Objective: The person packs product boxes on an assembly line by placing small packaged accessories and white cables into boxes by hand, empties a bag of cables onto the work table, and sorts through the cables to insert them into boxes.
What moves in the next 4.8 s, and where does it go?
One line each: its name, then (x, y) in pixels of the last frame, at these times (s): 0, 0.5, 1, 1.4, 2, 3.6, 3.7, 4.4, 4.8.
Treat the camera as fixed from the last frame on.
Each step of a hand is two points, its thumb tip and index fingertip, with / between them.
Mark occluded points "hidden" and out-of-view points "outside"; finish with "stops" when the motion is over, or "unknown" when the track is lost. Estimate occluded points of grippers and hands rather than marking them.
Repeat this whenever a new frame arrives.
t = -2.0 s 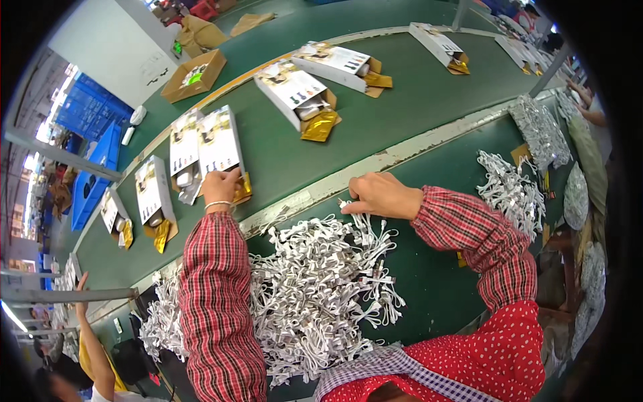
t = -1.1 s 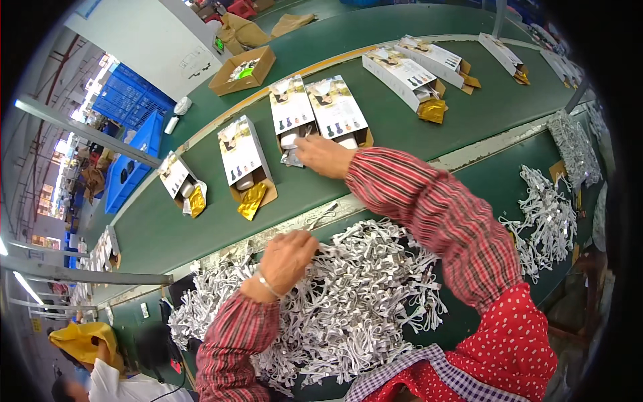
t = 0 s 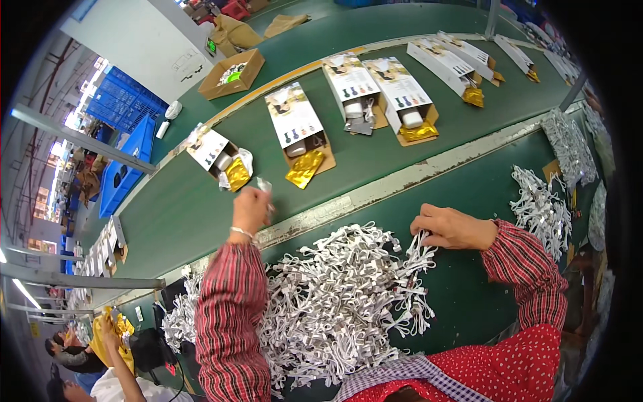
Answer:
bundled white cable: (418, 244) (404, 241) (401, 252) (425, 250) (448, 233) hidden hidden hidden hidden
bundled white cable: hidden hidden hidden hidden hidden hidden hidden (264, 200) (274, 170)
bundled white cable: hidden hidden hidden hidden hidden hidden hidden (353, 364) (322, 337)
left hand: (270, 192)/(267, 202) (236, 150)/(243, 146) (313, 361)/(321, 339) (355, 394)/(372, 382) (392, 388)/(412, 382) (415, 353)/(421, 345) (417, 354)/(423, 346) (354, 384)/(352, 385) (322, 369)/(315, 370)
right hand: (426, 247)/(420, 234) (405, 251)/(395, 237) (408, 256)/(406, 242) (434, 258)/(440, 249) (450, 245)/(451, 242) (408, 233)/(408, 231) (409, 233)/(409, 231) (280, 201)/(279, 195) (285, 238)/(286, 233)

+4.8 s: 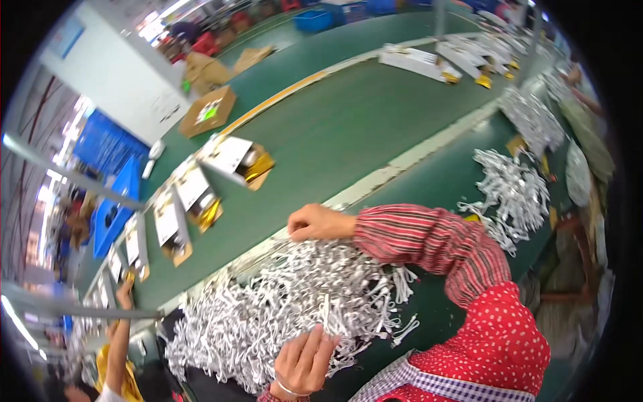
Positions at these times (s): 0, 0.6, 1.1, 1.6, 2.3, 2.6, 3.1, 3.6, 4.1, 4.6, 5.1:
bundled white cable: (277, 187) (284, 157) hidden hidden hidden hidden hidden hidden hidden hidden hidden
bundled white cable: (327, 313) (235, 196) hidden hidden hidden hidden hidden hidden hidden hidden hidden
bundled white cable: hidden hidden hidden hidden (180, 225) (183, 228) (181, 245) (177, 274) (156, 280) (153, 255) hidden
bundled white cable: hidden hidden hidden hidden (269, 251) (252, 264) (228, 281) (180, 288) (173, 249) hidden hidden
left hand: (330, 342)/(323, 341) (238, 212)/(237, 210) (296, 234)/(290, 228) (272, 255)/(267, 249) (178, 229)/(178, 231) (183, 229)/(182, 229) (181, 252)/(186, 251) (178, 285)/(182, 283) (152, 279)/(158, 282) (154, 251)/(159, 251) (148, 281)/(151, 278)
right hand: (291, 240)/(291, 236) (285, 164)/(286, 159) (322, 203)/(320, 201) (224, 216)/(230, 214) (280, 255)/(271, 246) (263, 266)/(257, 259) (234, 280)/(234, 271) (172, 281)/(178, 280) (174, 255)/(176, 248) (179, 237)/(178, 231) (176, 317)/(181, 311)

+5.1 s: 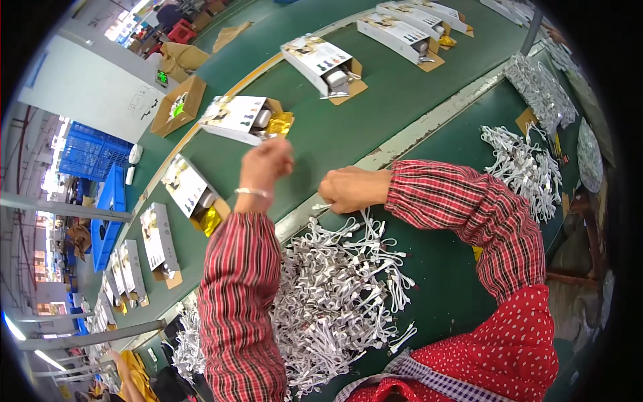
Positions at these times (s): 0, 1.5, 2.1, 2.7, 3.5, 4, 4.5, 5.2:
open white product box: (159, 241) (159, 241) (159, 241) (159, 241) (159, 241) (128, 264) (109, 286) (109, 286)
bundled white cable: hidden (271, 310) (238, 335) (175, 295) (157, 278) (135, 277) (132, 296) hidden
bundled white cable: hidden hidden hidden hidden hidden (168, 348) (150, 359) (127, 288)
left hand: (282, 149)/(284, 146) (157, 273)/(166, 278) (165, 267)/(166, 267) (176, 292)/(173, 285) (175, 285)/(177, 284) (164, 348)/(163, 339) (149, 358)/(144, 355) (120, 285)/(124, 287)
right hand: (329, 207)/(336, 198) (277, 306)/(269, 300) (252, 338)/(253, 332) (184, 306)/(193, 304) (165, 283)/(170, 278) (140, 280)/(143, 277) (141, 303)/(140, 298) (163, 383)/(165, 380)

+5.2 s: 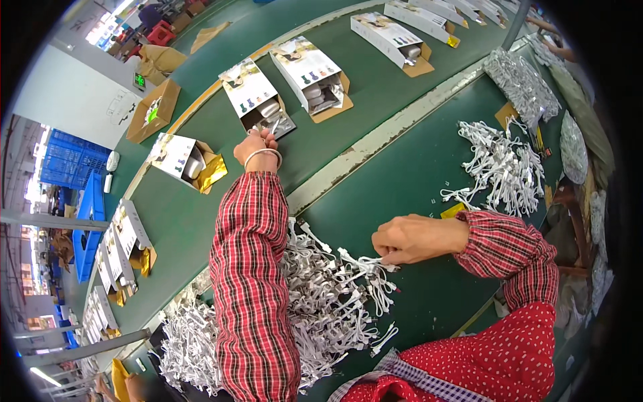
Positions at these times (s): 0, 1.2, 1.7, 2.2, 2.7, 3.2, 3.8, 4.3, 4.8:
bundled white cable: (374, 262) (199, 160) hidden hidden hidden hidden hidden hidden hidden
bundled white cable: hidden hidden (212, 306) (169, 344) (129, 318) hidden hidden hidden hidden
bundled white cable: hidden (293, 312) (293, 312) (246, 337) (145, 239) hidden hidden hidden hidden
bundled white cable: hidden hidden hidden hidden hidden (152, 340) (111, 306) (103, 294) (103, 294)
bundled white cable: hidden hidden hidden hidden hidden hidden (129, 351) (105, 331) (105, 319)
left hand: (251, 125)/(259, 128) (226, 214)/(231, 214) (209, 317)/(208, 309) (171, 345)/(168, 340) (137, 335)/(134, 330) (130, 270)/(128, 266) (138, 345)/(134, 340) (110, 331)/(110, 334) (108, 315)/(109, 314)
right hand: (387, 262)/(393, 250) (205, 154)/(212, 149) (252, 150)/(250, 139) (242, 349)/(247, 340) (144, 246)/(149, 248) (174, 337)/(167, 328) (122, 300)/(122, 293) (131, 330)/(128, 325) (148, 367)/(140, 360)

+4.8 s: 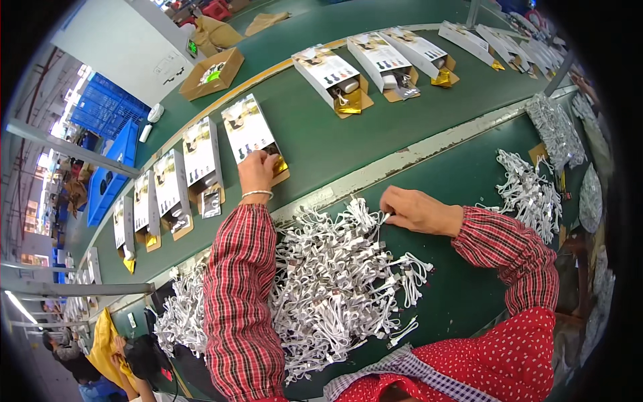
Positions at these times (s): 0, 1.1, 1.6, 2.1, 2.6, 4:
bundled white cable: (271, 156) (259, 168) (259, 168) (259, 168) hidden hidden
bundled white cable: hidden hidden (226, 278) (168, 242) (183, 220) hidden
bundled white cable: hidden hidden (199, 265) (173, 276) (147, 238) hidden
left hand: (272, 157)/(265, 160) (224, 261)/(224, 256) (198, 278)/(199, 275) (173, 289)/(171, 288) (150, 245)/(152, 245) (146, 287)/(144, 285)
right hand: (393, 223)/(386, 208) (246, 225)/(250, 218) (222, 278)/(226, 271) (171, 245)/(171, 239) (184, 240)/(180, 236) (147, 275)/(147, 267)

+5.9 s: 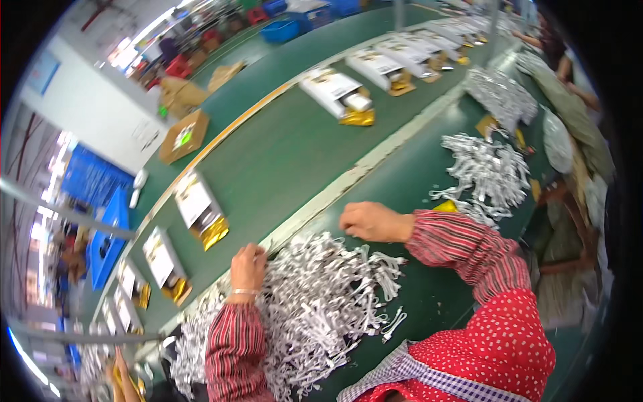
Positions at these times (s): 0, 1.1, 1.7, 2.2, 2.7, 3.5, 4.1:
bundled white cable: (267, 247) (244, 183) hidden hidden hidden hidden hidden
bundled white cable: hidden hidden hidden (290, 265) (228, 254) (221, 208) (221, 208)
bundled white cable: hidden hidden hidden (323, 253) (311, 263) (319, 249) (334, 254)
left hand: (262, 253)/(258, 253) (303, 250)/(304, 239) (292, 269)/(289, 262) (277, 273)/(273, 272) (227, 260)/(230, 267) (299, 280)/(294, 275) (274, 284)/(267, 287)
right hand: (350, 232)/(346, 229) (249, 239)/(245, 236) (238, 244)/(238, 239) (336, 272)/(332, 258) (333, 266)/(318, 259) (340, 253)/(327, 248) (347, 254)/(344, 246)

